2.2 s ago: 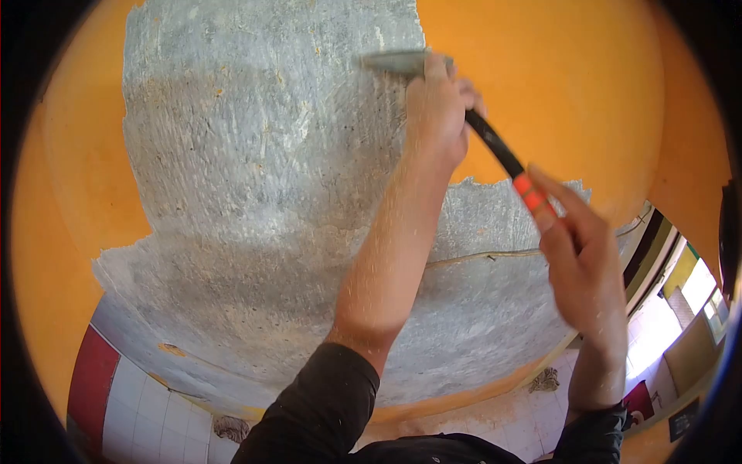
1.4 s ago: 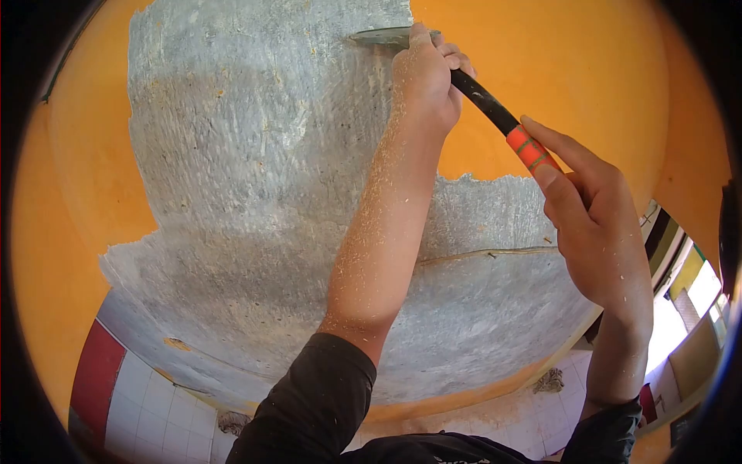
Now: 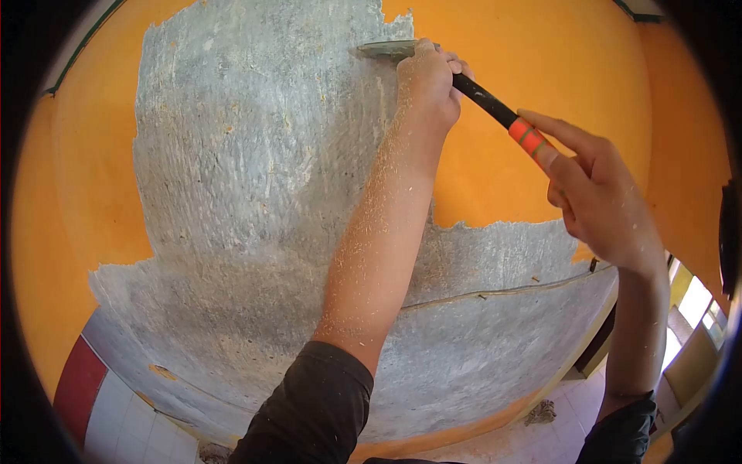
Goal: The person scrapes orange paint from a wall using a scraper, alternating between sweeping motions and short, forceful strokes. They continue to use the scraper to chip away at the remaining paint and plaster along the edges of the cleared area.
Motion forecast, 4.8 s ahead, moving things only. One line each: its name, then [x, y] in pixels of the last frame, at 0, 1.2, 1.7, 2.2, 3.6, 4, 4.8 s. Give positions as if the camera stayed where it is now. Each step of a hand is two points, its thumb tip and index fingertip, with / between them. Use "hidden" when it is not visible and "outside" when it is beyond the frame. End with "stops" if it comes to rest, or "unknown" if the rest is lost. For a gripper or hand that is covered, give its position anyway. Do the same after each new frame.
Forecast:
paint scraper with black and orange handle: [479, 95] [474, 62] [484, 79] [482, 64] [479, 55] [474, 51] [470, 48]
left hand: [433, 41]/[440, 48] [439, 28]/[439, 30] [440, 29]/[445, 32] [442, 25]/[441, 25] [421, 20]/[433, 20] [422, 17]/[431, 20] [417, 16]/[428, 18]
right hand: [544, 150]/[530, 129] [540, 101]/[523, 91] [551, 124]/[532, 109] [544, 106]/[532, 101] [553, 83]/[545, 74] [542, 79]/[528, 61] [533, 77]/[528, 72]

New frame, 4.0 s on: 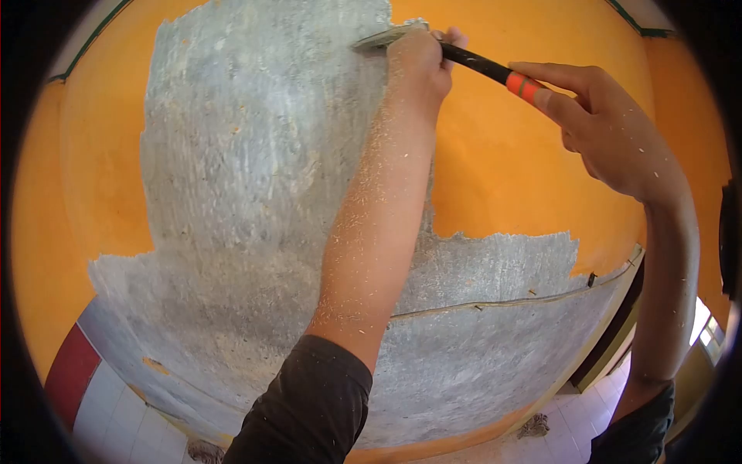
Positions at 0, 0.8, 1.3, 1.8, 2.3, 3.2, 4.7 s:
paint scraper with black and orange handle: [478, 64] [474, 61] [469, 49] [474, 37] [484, 61] [490, 43] [473, 45]
left hand: [429, 28]/[438, 31] [424, 27]/[435, 29] [422, 14]/[433, 18] [418, 3]/[430, 8] [435, 30]/[443, 28] [440, 5]/[448, 10] [420, 9]/[433, 14]
right hand: [542, 92]/[530, 75] [533, 90]/[529, 86] [519, 77]/[518, 71] [518, 61]/[514, 62] [544, 85]/[532, 80] [538, 71]/[531, 68] [528, 79]/[521, 78]

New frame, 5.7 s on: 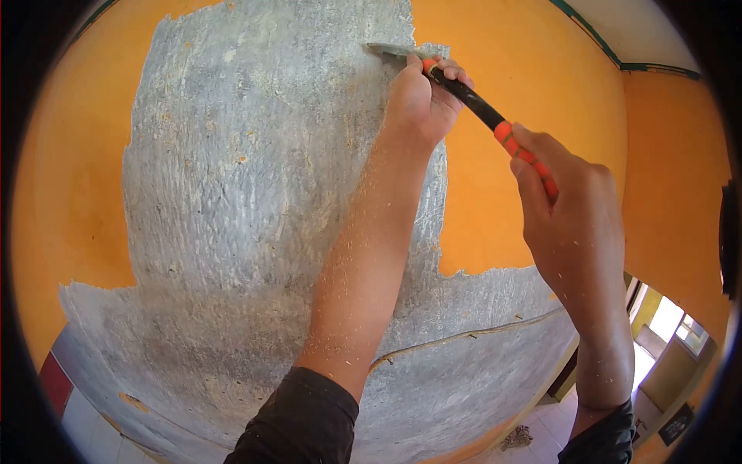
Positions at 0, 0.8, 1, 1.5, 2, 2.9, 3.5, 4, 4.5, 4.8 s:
paint scraper with black and orange handle: [470, 99] [476, 81] [483, 96] [476, 55] [483, 75] [468, 8] [482, 18] outside [481, 6] outside
left hand: [411, 58]/[434, 61] [434, 42]/[436, 49] [438, 55]/[437, 55] [439, 28]/[439, 29] [443, 40]/[443, 37] outside outside outside outside outside
right hand: [531, 163]/[526, 137] [539, 138]/[540, 113] [546, 150]/[544, 129] [536, 95]/[533, 77] [546, 118]/[545, 96] [522, 31]/[524, 18] [543, 35]/[540, 35] [506, 7]/[510, 7] [534, 19]/[534, 17] [529, 21]/[531, 17]

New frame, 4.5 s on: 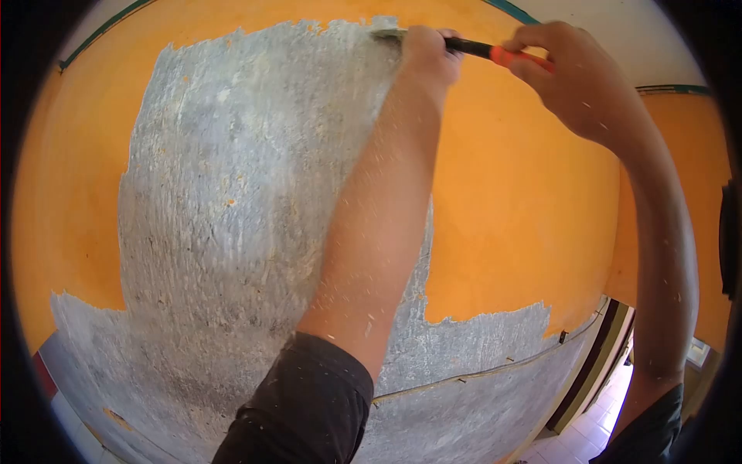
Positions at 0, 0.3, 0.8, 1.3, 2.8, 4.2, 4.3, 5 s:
paint scraper with black and orange handle: [467, 46] [461, 39] [483, 137] [484, 132] [488, 80] [481, 59] [488, 74] [475, 299]
left hand: [431, 27]/[434, 25] [430, 21]/[435, 21] [422, 91]/[437, 101] [444, 101]/[442, 98] [453, 56]/[453, 54] [453, 35]/[457, 34] [445, 42]/[443, 39] [436, 228]/[451, 237]
right hand: [518, 58]/[518, 55] [512, 60]/[516, 56] [547, 188]/[540, 170] [548, 181]/[543, 177] [544, 108]/[543, 104] [536, 76]/[533, 76] [544, 87]/[540, 94] [510, 374]/[514, 340]

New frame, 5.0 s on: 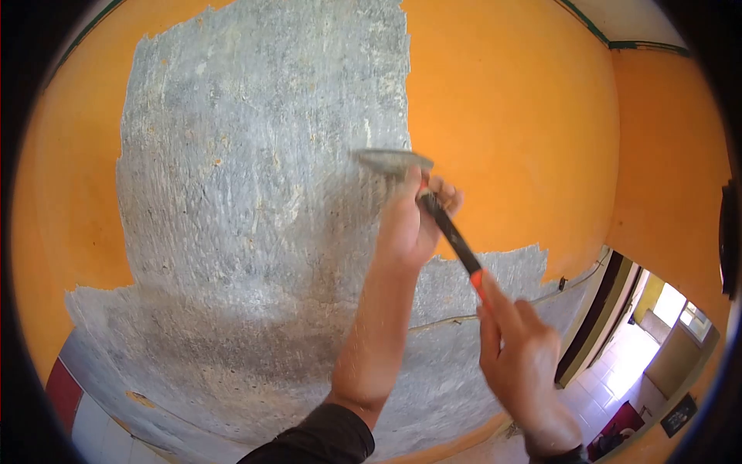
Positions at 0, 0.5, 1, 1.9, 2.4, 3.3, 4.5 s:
paint scraper with black and orange handle: [450, 232] [417, 306] [418, 322] [427, 326] [429, 325] [438, 322] [436, 335]
left hand: [411, 165]/[427, 173] [391, 254]/[409, 260] [395, 265]/[413, 274] [407, 271]/[423, 279] [410, 272]/[426, 278] [418, 279]/[428, 284] [396, 284]/[421, 291]
right hand: [488, 311]/[490, 275] [440, 382]/[446, 356] [436, 389]/[442, 363] [440, 383]/[447, 359] [444, 380]/[451, 356] [456, 378]/[462, 352] [459, 393]/[457, 366]

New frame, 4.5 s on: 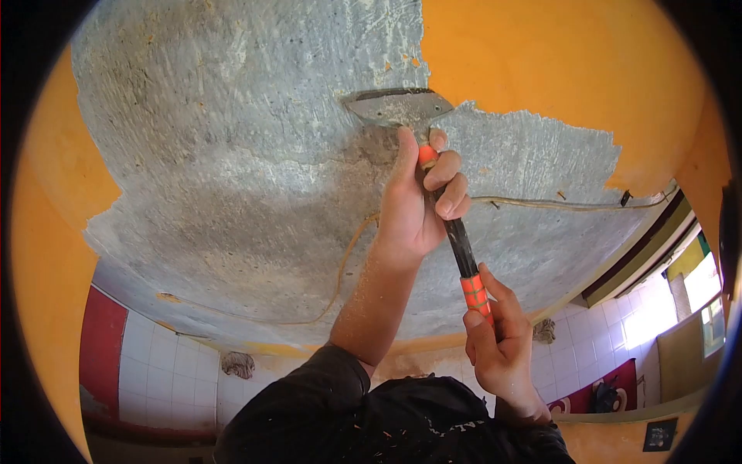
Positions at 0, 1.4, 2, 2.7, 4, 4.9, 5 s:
paint scraper with black and orange handle: [452, 226] [451, 227] [453, 206] [449, 204] [429, 227] [414, 209] [408, 216]
left hand: [397, 137]/[434, 151] [401, 120]/[442, 139] [391, 97]/[437, 119] [395, 85]/[437, 108] [386, 123]/[422, 130] [381, 105]/[407, 112] [380, 106]/[406, 115]
right hand: [471, 321]/[479, 277] [473, 321]/[480, 273] [472, 311]/[480, 260] [470, 304]/[481, 251] [469, 306]/[414, 293] [418, 315]/[442, 274] [413, 318]/[439, 278]

